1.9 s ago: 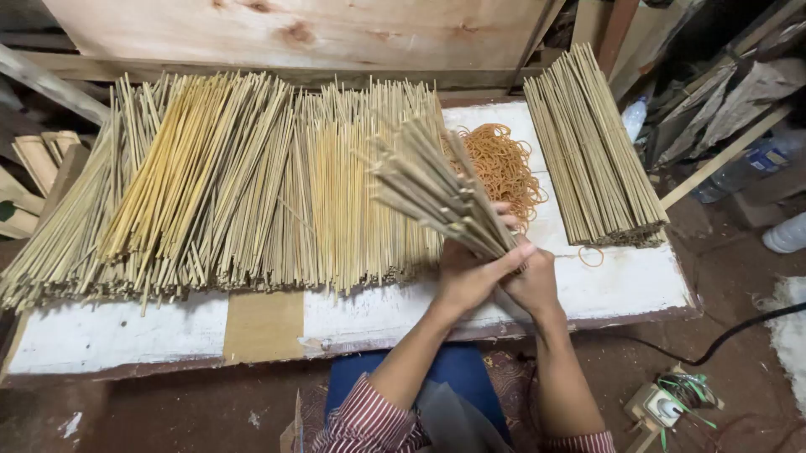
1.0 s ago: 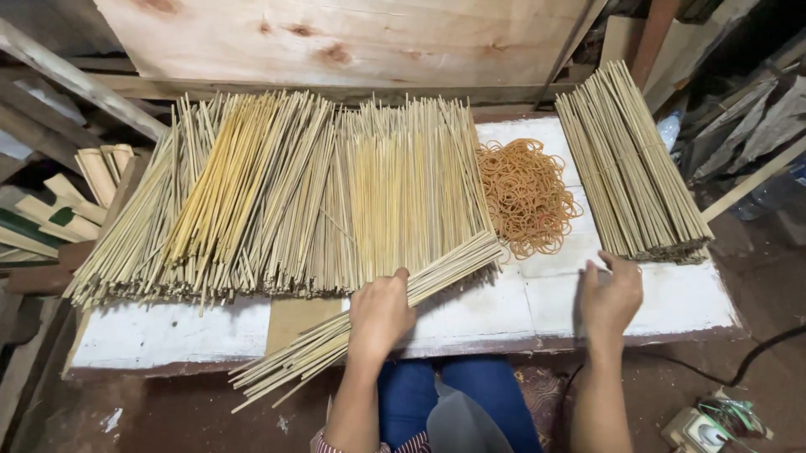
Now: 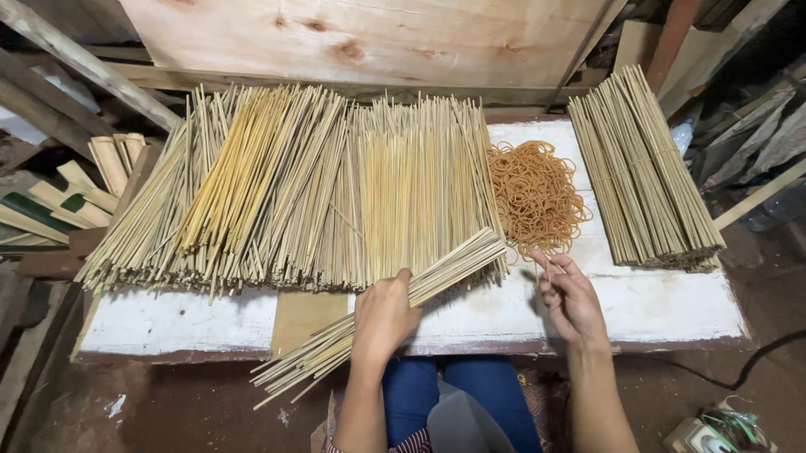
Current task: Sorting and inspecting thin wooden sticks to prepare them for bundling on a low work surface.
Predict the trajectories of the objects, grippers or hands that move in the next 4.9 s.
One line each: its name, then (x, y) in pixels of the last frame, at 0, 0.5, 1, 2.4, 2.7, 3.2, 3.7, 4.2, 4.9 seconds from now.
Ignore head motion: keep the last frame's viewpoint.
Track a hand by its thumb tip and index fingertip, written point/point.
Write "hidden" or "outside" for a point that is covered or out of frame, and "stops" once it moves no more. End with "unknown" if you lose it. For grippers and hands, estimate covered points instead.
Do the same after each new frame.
bundle of thin wooden sticks: (385, 311) (402, 320) (390, 309) (436, 289) (390, 270) (361, 197) (401, 203) (409, 203) (412, 216)
orange rubber band: (544, 269) (491, 277) (420, 324) hidden (434, 262) (411, 231) (409, 225) (416, 235) (419, 241)
left hand: (412, 314)/(408, 286) (417, 331)/(420, 302) (433, 302)/(411, 263) (425, 296)/(432, 286) (392, 275)/(400, 268) (368, 243)/(366, 179) (417, 181)/(422, 173) (429, 187)/(432, 189) (428, 185)/(426, 199)
right hand: (549, 277)/(552, 259) (499, 311)/(481, 264) (455, 386)/(444, 389) (454, 292)/(453, 279) (487, 270)/(489, 244) (460, 269)/(473, 249) (434, 311)/(433, 297) (439, 322)/(435, 309) (429, 323)/(432, 316)

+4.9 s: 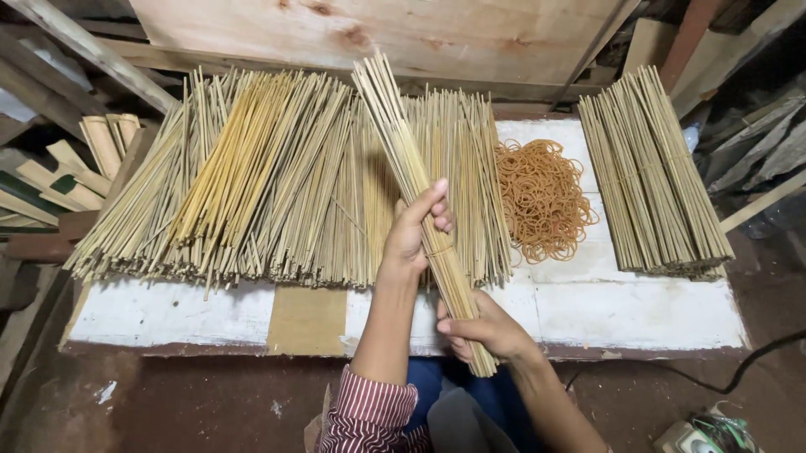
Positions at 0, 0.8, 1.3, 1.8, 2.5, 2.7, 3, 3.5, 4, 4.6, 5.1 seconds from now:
bundle of thin wooden sticks: (428, 220) (434, 203) (535, 186) (607, 164) (599, 174) (602, 176) (600, 179) (588, 190) stops
bunch of yellow wooden sticks: (232, 157) (232, 157) (232, 157) (232, 157) (232, 157) (232, 157) (232, 157) (232, 157) (231, 156) (276, 150) (321, 157)
left hand: (443, 186)/(439, 200) (473, 204)/(460, 206) (547, 201)/(502, 180) (595, 215)/(588, 207) (558, 200)/(549, 199) (578, 215)/(569, 211) (598, 222)/(592, 217) (539, 275)/(555, 261) (255, 206)/(247, 194) (299, 195)/(243, 182) (338, 224)/(300, 187)
right hand: (437, 328)/(439, 320) (456, 309)/(466, 292) (546, 292)/(566, 263) (600, 238)/(618, 209) (591, 233)/(602, 213) (600, 235)/(610, 218) (604, 230)/(606, 219) (525, 280)/(534, 272) (316, 254)/(309, 249) (303, 211)/(309, 213) (318, 180)/(341, 154)

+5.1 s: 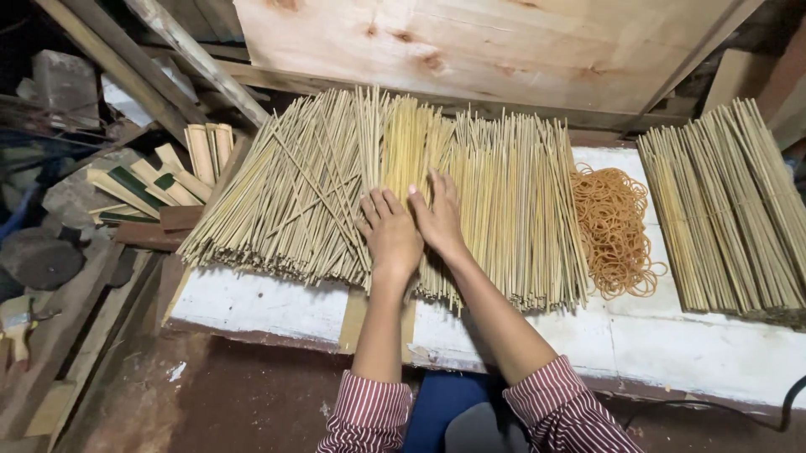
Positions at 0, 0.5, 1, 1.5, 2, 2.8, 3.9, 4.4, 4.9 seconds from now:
bunch of yellow wooden sticks: (405, 170) (421, 170) (428, 177) (447, 176) (457, 172) (446, 186) stops
pair of thin wooden sticks: hidden hidden hidden hidden hidden (440, 185) (665, 221) (649, 244) (640, 277)
left hand: (416, 233)/(385, 196) (330, 173)/(287, 170) (375, 198)/(370, 169) (422, 215)/(425, 174) (459, 216)/(464, 187) (384, 240)/(388, 231) (612, 328)/(625, 308) (645, 343)/(640, 319) (381, 258)/(374, 243)
right hand: (408, 190)/(427, 168) (391, 210)/(419, 175) (403, 210)/(425, 176) (428, 225)/(441, 193) (460, 222)/(461, 201) (450, 248)/(457, 229) (608, 334)/(611, 323) (644, 342)/(638, 314) (423, 271)/(418, 260)

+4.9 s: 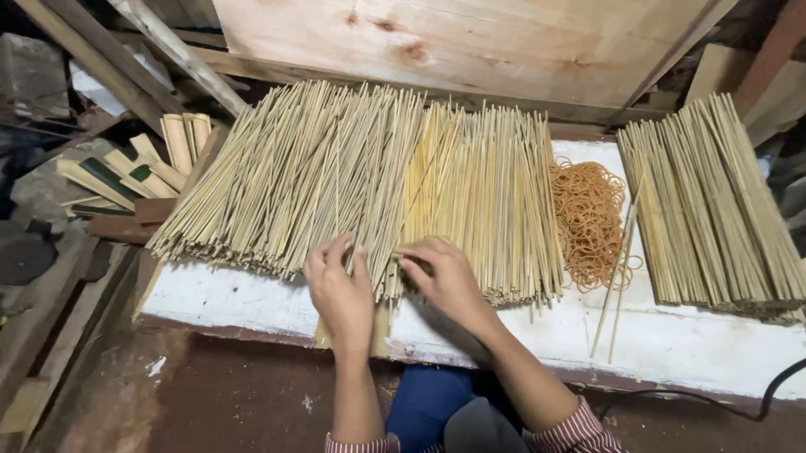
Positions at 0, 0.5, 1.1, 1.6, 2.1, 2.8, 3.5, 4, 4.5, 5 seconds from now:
pair of thin wooden sticks: hidden hidden (403, 193) (619, 245) (613, 267) (613, 267) (613, 267) (613, 267) hidden hidden
pair of thin wooden sticks: hidden hidden hidden hidden hidden (363, 201) (361, 185) (418, 158) (614, 234) (613, 258)
left hand: (357, 252)/(350, 237) (347, 260)/(345, 248) (415, 271)/(406, 247) (581, 331)/(590, 292) (483, 279)/(486, 271) (350, 282)/(343, 270) (367, 271)/(363, 262) (424, 274)/(412, 252) (595, 329)/(597, 281) (396, 260)/(392, 250)
right hand: (400, 266)/(396, 254) (374, 251)/(377, 242) (407, 252)/(409, 239) (596, 315)/(604, 305) (494, 279)/(494, 265) (345, 257)/(351, 249) (365, 244)/(373, 231) (420, 249)/(422, 233) (595, 306)/(603, 299) (440, 274)/(437, 264)

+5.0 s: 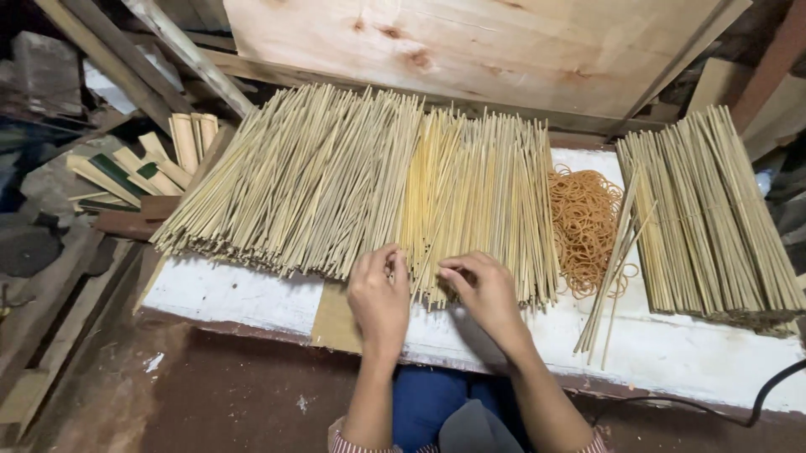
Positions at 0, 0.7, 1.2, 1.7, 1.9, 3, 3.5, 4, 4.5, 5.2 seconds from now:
thin wooden stick: hidden (357, 191) (367, 184) (411, 188) (462, 197) (610, 260) hidden hidden hidden hidden
thin wooden stick: hidden (432, 210) (440, 219) (481, 195) (462, 197) (610, 260) hidden hidden hidden hidden
pair of thin wooden sticks: hidden hidden hidden hidden hidden hidden hidden hidden (375, 186) (611, 225)
left hand: (398, 258)/(394, 248) (360, 270)/(362, 258) (391, 280)/(388, 270) (424, 290)/(419, 280) (461, 308)/(460, 292) (440, 264)/(438, 258) (366, 265)/(364, 261) (362, 265)/(364, 259) (350, 264)/(350, 253) (569, 319)/(578, 317)
right hand: (441, 273)/(438, 264) (419, 269)/(437, 260) (446, 292)/(466, 282) (457, 282)/(473, 262) (466, 283)/(473, 267) (501, 276)/(502, 266) (376, 254)/(386, 251) (378, 243)/(374, 247) (377, 251)/(372, 241) (576, 305)/(584, 298)

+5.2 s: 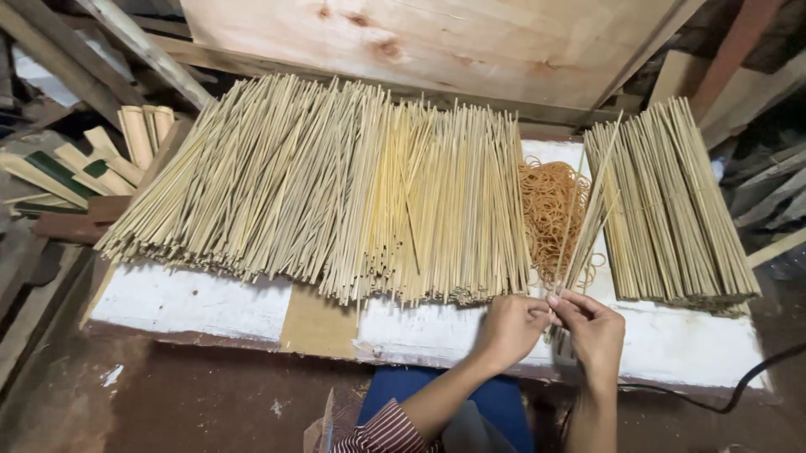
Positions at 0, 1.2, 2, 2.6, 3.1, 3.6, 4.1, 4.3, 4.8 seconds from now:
pair of thin wooden sticks: (583, 220) (577, 257) hidden hidden hidden hidden hidden hidden hidden
pair of thin wooden sticks: hidden (323, 193) (371, 138) (586, 237) (577, 258) hidden hidden hidden hidden
pair of thin wooden sticks: hidden hidden hidden hidden hidden (356, 198) (340, 185) (432, 157) (584, 238)
left hand: (544, 315)/(553, 312) (360, 276)/(347, 266) (357, 269)/(357, 255) (546, 325)/(556, 281) (313, 251)/(309, 241) (302, 258)/(302, 254) (314, 253)/(307, 243) (417, 273)/(416, 255) (557, 332)/(562, 297)
right hand: (551, 299)/(558, 292) (359, 255)/(354, 248) (360, 256)/(354, 244) (564, 305)/(568, 305) (375, 261)/(375, 254) (335, 256)/(353, 258) (346, 248)/(354, 233) (416, 262)/(423, 243) (561, 296)/(573, 276)

